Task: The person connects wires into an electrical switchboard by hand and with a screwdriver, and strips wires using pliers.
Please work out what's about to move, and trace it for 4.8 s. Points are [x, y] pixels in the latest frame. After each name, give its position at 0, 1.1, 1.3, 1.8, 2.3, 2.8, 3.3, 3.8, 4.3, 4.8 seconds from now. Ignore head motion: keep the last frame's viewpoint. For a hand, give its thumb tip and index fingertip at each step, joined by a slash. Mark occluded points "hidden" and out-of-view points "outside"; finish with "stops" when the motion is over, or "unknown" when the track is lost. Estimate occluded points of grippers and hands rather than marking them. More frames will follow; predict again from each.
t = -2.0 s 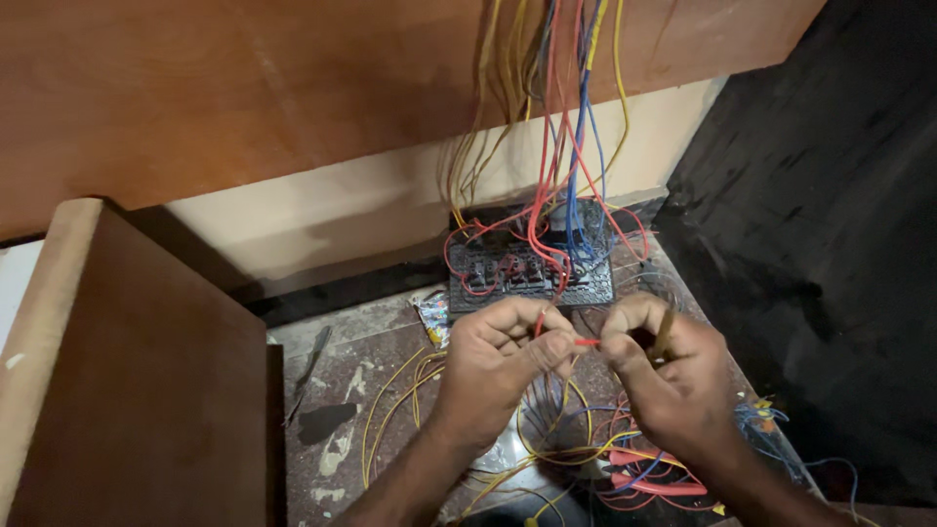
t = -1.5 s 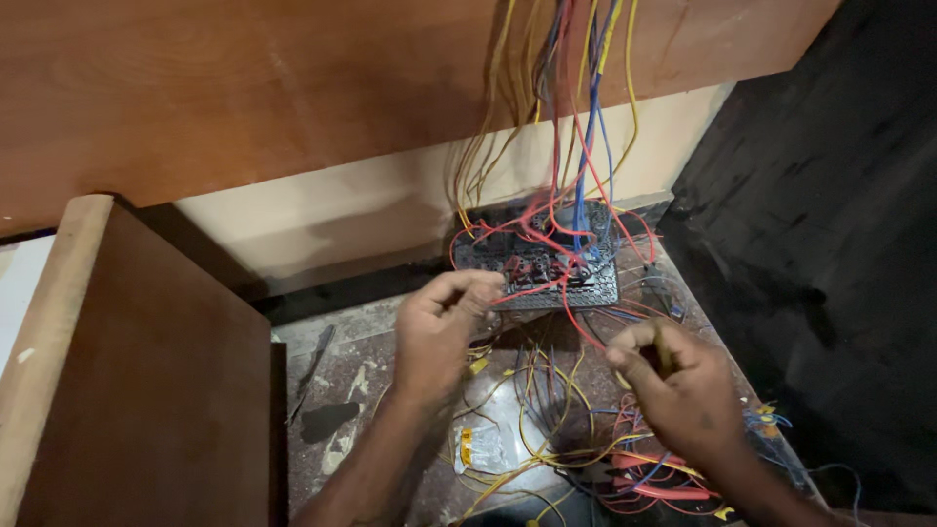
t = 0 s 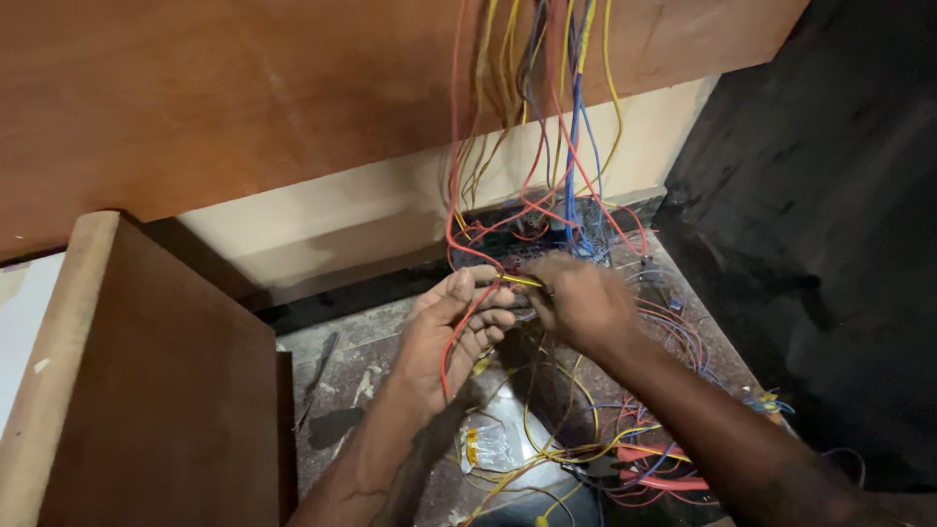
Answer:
black switchboard panel: [527, 246] [527, 246] [527, 246] [527, 246] [527, 246] [527, 246] [527, 246] [527, 246] [533, 294] [510, 328]
yellow screwdriver: [524, 281] [587, 384] [583, 397] [591, 421] [592, 417] [628, 328] [627, 327] [632, 320] [633, 353] [635, 360]
long red wire: [468, 315] [534, 317] [530, 317] [522, 315] [532, 312] [536, 311] [517, 311] [540, 321] [565, 321] [577, 334]
left hand: [463, 277]/[491, 280] [570, 345]/[572, 350] [564, 350]/[564, 357] [555, 349]/[555, 350] [557, 349]/[557, 349] [558, 340]/[556, 343] [546, 347]/[547, 350] [416, 275]/[430, 279] [413, 289]/[467, 288] [384, 326]/[453, 315]
right hand: [530, 290]/[529, 275] [609, 373]/[597, 342] [588, 383]/[597, 352] [587, 392]/[585, 350] [591, 391]/[582, 353] [585, 349]/[579, 345] [572, 358]/[558, 359] [583, 347]/[581, 353] [595, 379]/[592, 384] [598, 402]/[595, 395]

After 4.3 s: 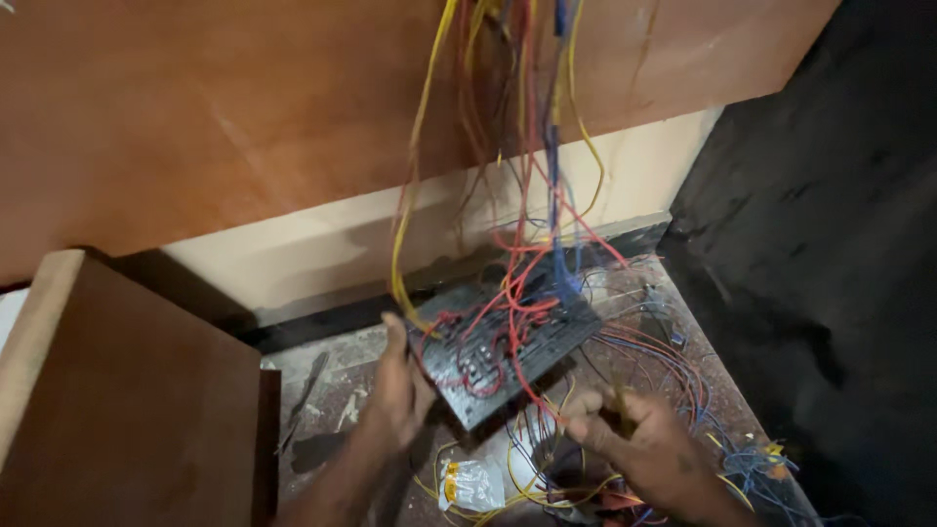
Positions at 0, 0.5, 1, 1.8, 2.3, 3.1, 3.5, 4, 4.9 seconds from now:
black switchboard panel: [502, 341] [464, 390] [437, 384] [446, 378] [447, 373] [455, 376] [458, 373] [436, 376] [458, 397]
yellow screwdriver: [615, 398] [616, 408] [575, 407] [569, 395] [570, 398] [594, 405] [587, 399] [719, 334] [637, 335]
long red wire: [526, 384] [532, 407] [509, 323] [509, 323] [509, 323] [509, 323] [509, 323] [509, 323] [580, 355]
left hand: [390, 316]/[448, 314] [352, 358]/[428, 346] [350, 354]/[405, 331] [365, 369]/[405, 373] [379, 383]/[407, 393] [391, 381]/[415, 407] [394, 379]/[421, 399] [340, 351]/[377, 324] [349, 347]/[414, 323]
right hand: [573, 424]/[571, 428] [573, 453]/[572, 442] [663, 449]/[651, 402] [563, 414]/[582, 390] [569, 420]/[579, 383] [579, 433]/[590, 377] [591, 418]/[596, 385] [705, 408]/[739, 382] [569, 365]/[574, 371]

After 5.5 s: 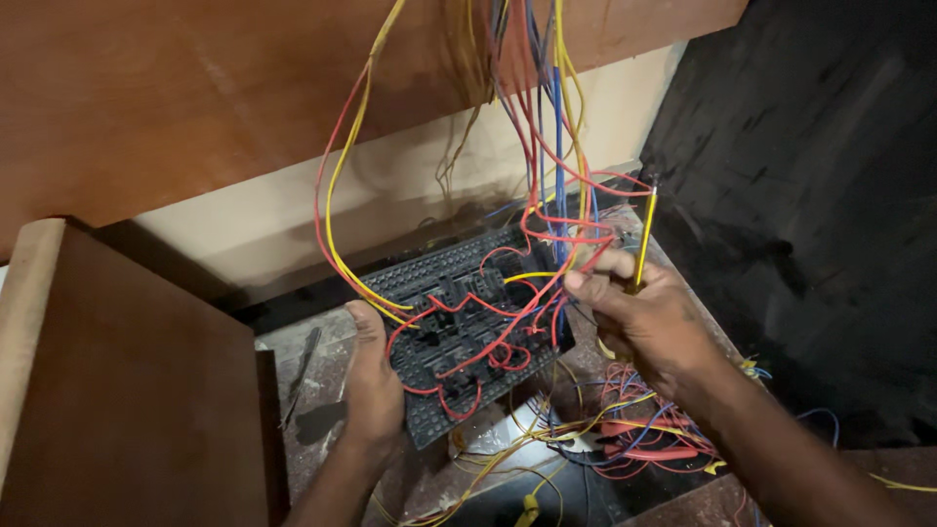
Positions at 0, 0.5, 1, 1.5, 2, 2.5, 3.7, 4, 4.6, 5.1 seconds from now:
yellow screwdriver: [644, 249] [709, 345] [513, 299] [496, 329] [553, 268] [490, 286] [501, 300] [494, 301] [492, 287] [479, 280]
long red wire: [589, 258] [646, 325] [510, 246] [492, 272] [540, 236] [498, 254] [513, 242] [508, 241] [508, 234] [497, 231]
left hand: [355, 306]/[418, 283] [349, 309]/[402, 281] [363, 331]/[404, 309] [361, 326]/[421, 310] [357, 328]/[424, 305] [361, 332]/[420, 312] [370, 337]/[405, 306] [366, 342]/[401, 314] [381, 348]/[416, 326] [371, 335]/[406, 311]
right hand: [576, 281]/[580, 279] [640, 412]/[645, 392] [525, 316]/[530, 264] [520, 335]/[514, 299] [527, 312]/[520, 284] [517, 313]/[522, 305] [501, 314]/[515, 304] [492, 318]/[508, 302] [494, 319]/[498, 315] [489, 312]/[495, 298]

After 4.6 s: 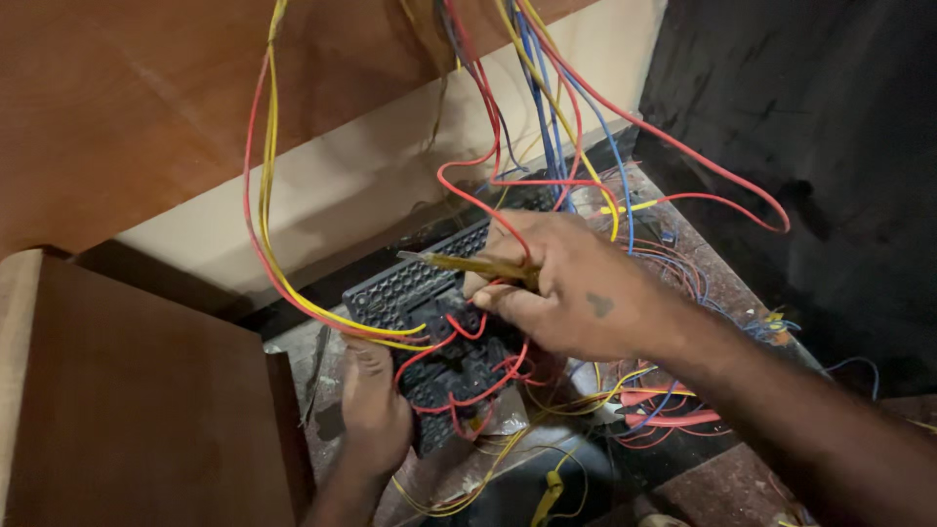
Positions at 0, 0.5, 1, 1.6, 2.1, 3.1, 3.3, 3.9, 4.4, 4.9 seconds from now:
black switchboard panel: [454, 322] [451, 311] [465, 320] [460, 310] [458, 304] [457, 304] [457, 296] [450, 297] [449, 310] [452, 315]
yellow screwdriver: [476, 266] [462, 260] [645, 269] [544, 309] [541, 302] [539, 299] [546, 300] [541, 296] [450, 264] [433, 304]
long red wire: [483, 208] [474, 206] [531, 199] [531, 199] [531, 199] [531, 199] [531, 199] [531, 199] [518, 183] [527, 193]
left hand: [374, 342]/[410, 315] [363, 329]/[399, 299] [347, 310]/[413, 283] [348, 316]/[391, 280] [349, 318]/[397, 286] [380, 342]/[389, 305] [390, 354]/[384, 309] [369, 335]/[379, 303] [362, 331]/[382, 293] [363, 337]/[385, 301]
right hand: [481, 301]/[486, 296] [476, 293]/[483, 278] [625, 347]/[621, 247] [547, 346]/[551, 310] [541, 339]/[549, 299] [560, 341]/[555, 305] [558, 338]/[560, 297] [581, 338]/[562, 288] [520, 294]/[520, 277] [497, 307]/[485, 288]

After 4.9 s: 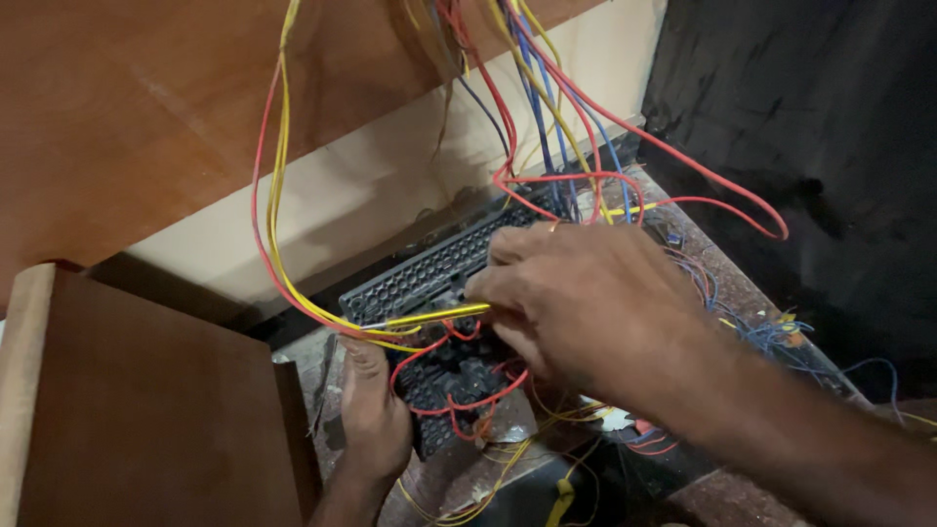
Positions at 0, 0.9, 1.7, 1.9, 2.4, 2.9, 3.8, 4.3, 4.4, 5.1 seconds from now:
black switchboard panel: [457, 325] [455, 330] [445, 345] [449, 332] [446, 326] [434, 309] [433, 298] [424, 294] [425, 293] [430, 287]
yellow screwdriver: [436, 315] [453, 300] [424, 309] [433, 288] [440, 289] [582, 283] [495, 291] [522, 301] [516, 288] [530, 296]
long red wire: [527, 203] [530, 197] [530, 207] [537, 198] [536, 198] [495, 203] stops
left hand: [368, 348]/[390, 312] [362, 345]/[399, 325] [343, 346]/[399, 323] [365, 343]/[395, 320] [365, 338]/[389, 307] [321, 315]/[382, 284] [362, 340]/[367, 303] [362, 340]/[375, 334] [360, 347]/[376, 330] [353, 333]/[392, 322]
right hand: [500, 316]/[487, 298] [498, 315]/[488, 304] [484, 326]/[491, 321] [486, 315]/[489, 306] [483, 300]/[475, 294] [566, 324]/[571, 281] [514, 324]/[557, 292] [517, 326]/[551, 295] [519, 313]/[567, 298] [518, 323]/[531, 276]

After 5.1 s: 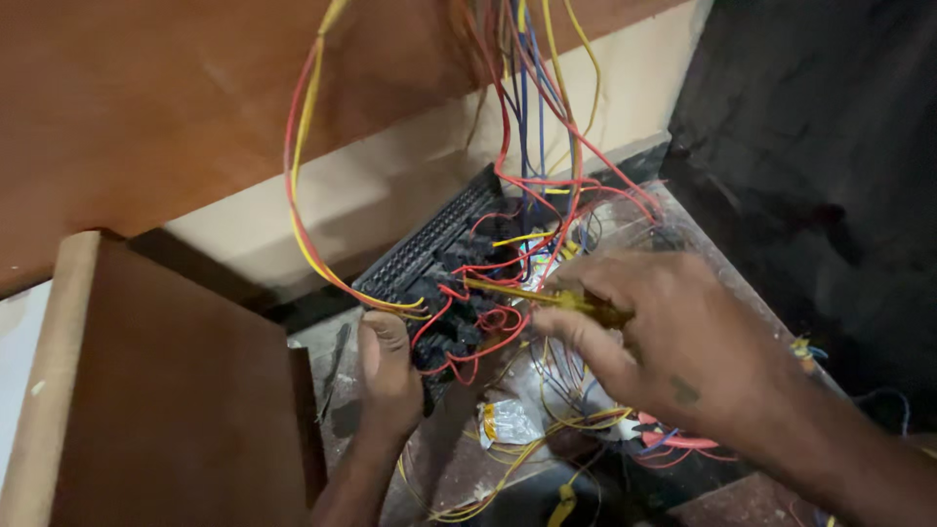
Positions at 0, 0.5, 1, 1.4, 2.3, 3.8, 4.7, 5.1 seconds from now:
black switchboard panel: [451, 285] [449, 269] [456, 251] [452, 258] [465, 249] [466, 250] [467, 248] [480, 267]
yellow screwdriver: [553, 299] [508, 273] [520, 258] [523, 269] [557, 256] [522, 247] [522, 250] [578, 237]
left hand: [375, 324]/[411, 317] [385, 281]/[414, 276] [404, 248]/[430, 279] [400, 261]/[428, 274] [411, 249]/[440, 255] [413, 235]/[429, 259] [424, 242]/[429, 268] [397, 261]/[429, 242]
right hand: [540, 323]/[555, 280] [547, 301]/[560, 273] [561, 289]/[576, 265] [557, 297]/[566, 263] [560, 259]/[586, 260] [544, 267]/[568, 249] [546, 266]/[564, 256] [574, 252]/[592, 229]

